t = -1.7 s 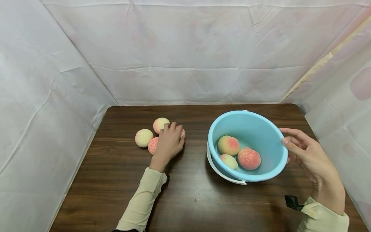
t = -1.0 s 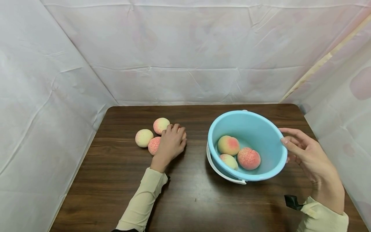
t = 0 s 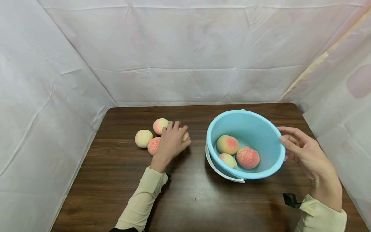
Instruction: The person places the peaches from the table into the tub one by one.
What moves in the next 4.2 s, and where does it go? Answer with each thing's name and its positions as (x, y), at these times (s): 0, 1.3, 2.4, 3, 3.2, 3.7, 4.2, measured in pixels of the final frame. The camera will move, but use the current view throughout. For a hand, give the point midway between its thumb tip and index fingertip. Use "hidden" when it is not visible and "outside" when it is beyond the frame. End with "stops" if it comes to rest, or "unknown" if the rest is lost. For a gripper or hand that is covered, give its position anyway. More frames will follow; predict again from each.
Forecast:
yellow and pink peach: (181, 135) (208, 123) (228, 138) (228, 145) stops
left hand: (187, 135) (215, 122) (235, 141) (233, 148) stops

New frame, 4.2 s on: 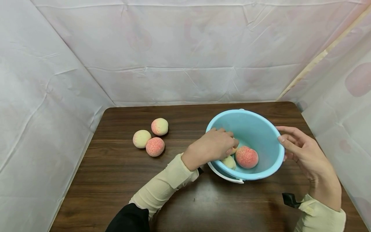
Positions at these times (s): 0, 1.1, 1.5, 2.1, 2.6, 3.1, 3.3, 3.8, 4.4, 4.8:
left hand: (232, 151) (232, 142) (229, 138) (217, 134) (206, 133) (189, 136) (180, 137) (162, 141) (159, 142) (159, 142)

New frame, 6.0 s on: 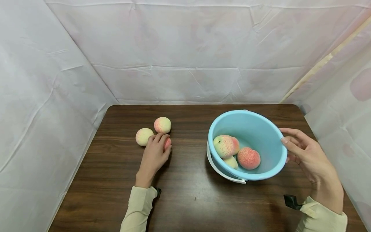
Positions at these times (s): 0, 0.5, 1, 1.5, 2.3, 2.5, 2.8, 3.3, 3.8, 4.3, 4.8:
mostly pink peach: (163, 143) (165, 143) (168, 142) (174, 143) (180, 143) (183, 141) (188, 138) (198, 132) (213, 130) (228, 135) (247, 146)
left hand: (168, 142) (169, 142) (172, 141) (179, 142) (185, 144) (189, 143) (194, 139) (205, 133) (220, 134) (237, 139) (257, 151)

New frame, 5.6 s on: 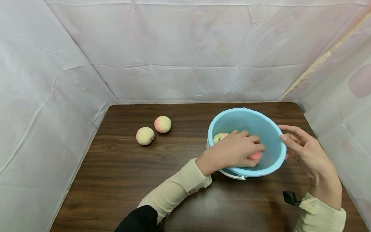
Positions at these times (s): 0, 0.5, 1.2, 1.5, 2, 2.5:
mostly pink peach: (250, 154) (248, 158) (248, 161) stops
left hand: (260, 157) (255, 164) (257, 167) (256, 162) (248, 142) (231, 120)

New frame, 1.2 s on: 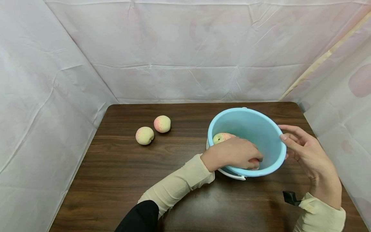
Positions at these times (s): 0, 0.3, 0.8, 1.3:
left hand: (257, 166) (257, 162) (248, 142) (231, 120)

